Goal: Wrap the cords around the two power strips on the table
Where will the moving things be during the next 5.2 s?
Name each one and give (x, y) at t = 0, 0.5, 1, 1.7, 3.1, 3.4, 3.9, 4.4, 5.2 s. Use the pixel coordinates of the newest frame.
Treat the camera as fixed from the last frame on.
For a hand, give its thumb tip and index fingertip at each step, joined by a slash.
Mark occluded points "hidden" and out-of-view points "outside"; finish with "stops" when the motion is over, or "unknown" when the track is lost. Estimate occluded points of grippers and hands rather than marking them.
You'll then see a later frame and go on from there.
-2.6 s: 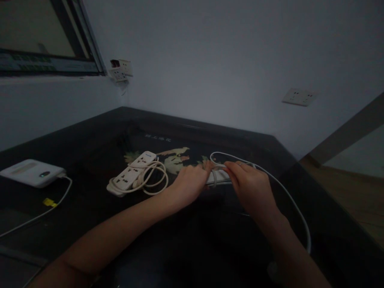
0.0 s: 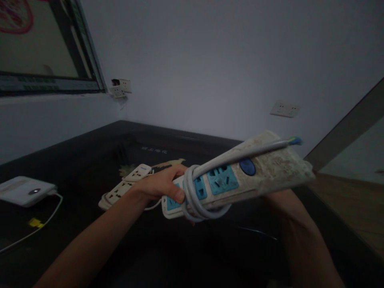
white power strip with blue sockets and cord: (227, 178) (223, 183) (230, 223) (207, 192) (217, 164) (214, 161) (219, 161) (213, 159) (218, 165)
right hand: (244, 172)/(237, 180) (235, 170)/(220, 169) (217, 190)/(215, 194) (214, 188)/(208, 191) (196, 225)/(192, 232) (204, 208)/(204, 218) (219, 183)/(217, 183) (205, 194)/(206, 196) (220, 186)/(215, 192)

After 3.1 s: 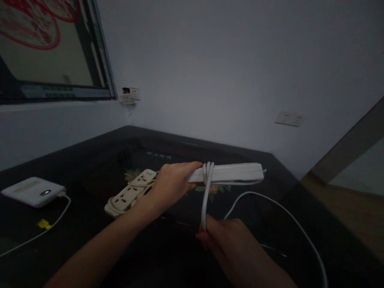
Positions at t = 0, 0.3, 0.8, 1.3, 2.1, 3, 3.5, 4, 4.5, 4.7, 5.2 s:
white power strip with blue sockets and cord: (223, 173) (220, 169) (226, 170) (219, 168) (224, 173) (220, 168) (229, 221) (219, 211) (218, 190) (219, 187) (218, 171)
left hand: (197, 181)/(202, 167) (204, 183)/(202, 174) (209, 191)/(211, 181) (205, 185)/(206, 155) (216, 191)/(212, 164) (201, 181)/(209, 165) (208, 237)/(219, 199) (201, 220)/(213, 198) (203, 199)/(217, 178) (204, 196)/(217, 175) (201, 182)/(211, 162)
right hand: (202, 234)/(198, 242) (210, 217)/(210, 228) (226, 192)/(223, 192) (212, 203)/(212, 205) (226, 195)/(222, 201) (253, 192)/(248, 206) (235, 202)/(233, 202) (221, 196)/(220, 198) (225, 193)/(218, 190) (225, 192)/(216, 186) (225, 189)/(216, 182)

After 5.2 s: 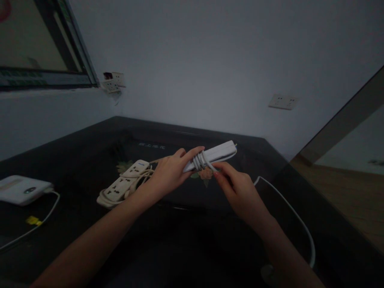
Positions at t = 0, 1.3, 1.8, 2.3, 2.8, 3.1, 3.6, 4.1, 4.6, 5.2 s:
white power strip with blue sockets and cord: (208, 157) (197, 149) (193, 139) (208, 156) (217, 210) (214, 214) (208, 193) (211, 168) (209, 156) (206, 155)
left hand: (192, 169)/(201, 149) (197, 164)/(196, 150) (192, 155)/(190, 144) (200, 178)/(201, 148) (194, 225)/(216, 194) (193, 226)/(212, 201) (192, 200)/(205, 181) (200, 181)/(208, 158) (198, 171)/(203, 147) (203, 173)/(199, 144)
right hand: (215, 174)/(207, 168) (219, 175)/(222, 190) (221, 170)/(226, 185) (227, 173)/(231, 181) (225, 196)/(228, 198) (218, 199)/(221, 199) (213, 186)/(211, 187) (218, 175)/(209, 161) (215, 178)/(204, 168) (233, 163)/(224, 169)

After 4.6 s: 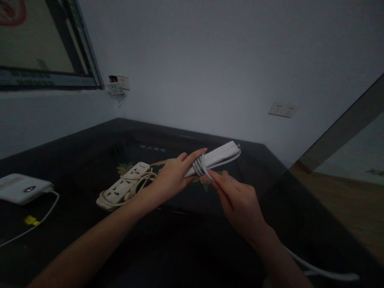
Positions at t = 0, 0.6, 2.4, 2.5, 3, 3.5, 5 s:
white power strip with blue sockets and cord: (210, 161) (208, 159) (218, 223) (217, 234) (209, 204) (207, 195) (211, 168)
left hand: (198, 176)/(204, 151) (205, 178)/(201, 149) (183, 244)/(217, 204) (184, 253)/(219, 213) (187, 211)/(208, 190) (190, 198)/(208, 180) (203, 187)/(207, 160)
right hand: (216, 183)/(206, 172) (234, 168)/(225, 174) (232, 184)/(233, 190) (231, 190)/(232, 191) (217, 184)/(215, 185) (214, 185)/(211, 185) (223, 177)/(216, 174)

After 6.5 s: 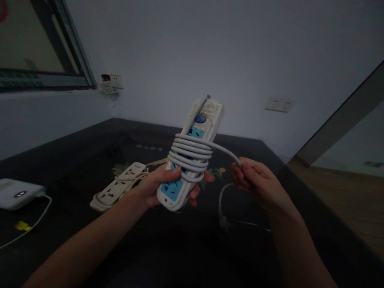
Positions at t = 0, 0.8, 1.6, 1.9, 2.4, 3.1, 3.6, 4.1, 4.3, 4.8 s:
white power strip with blue sockets and cord: (192, 154) (207, 224) (202, 192) (207, 179) (207, 163) (202, 160) (200, 161) (211, 185) (217, 223) (206, 208)
left hand: (183, 173)/(203, 170) (167, 250)/(208, 231) (184, 199)/(202, 177) (192, 188)/(205, 166) (199, 183)/(201, 150) (199, 181)/(201, 156) (201, 181)/(198, 149) (200, 220)/(213, 167) (191, 251)/(222, 200) unknown
right hand: (239, 161)/(241, 179) (219, 206)/(223, 210) (208, 182)/(203, 180) (212, 175)/(202, 168) (209, 178)/(202, 165) (235, 167)/(228, 168) (228, 174)/(222, 173) (225, 177)/(217, 174) (220, 183)/(213, 182) (204, 189)/(196, 184)

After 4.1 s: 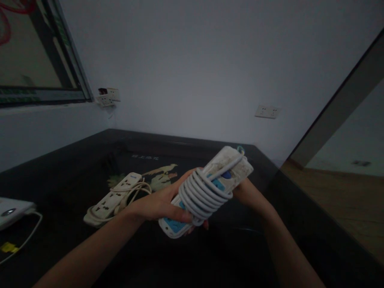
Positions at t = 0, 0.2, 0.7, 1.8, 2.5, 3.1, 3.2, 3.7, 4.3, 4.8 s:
white power strip with blue sockets and cord: (205, 192) (211, 229) (202, 215) (208, 186) (201, 185) (198, 182) (198, 182) (197, 183) (199, 186) (199, 190)
left hand: (193, 225)/(206, 175) (186, 258)/(216, 206) unknown
right hand: (218, 184)/(211, 181) (214, 190)/(208, 189) (199, 196)/(192, 192) (200, 189)/(193, 178) (221, 182)/(206, 175) (208, 181)/(201, 169) (208, 181)/(200, 169) (202, 185)/(199, 171) (214, 174)/(210, 169) (209, 173)/(206, 169)

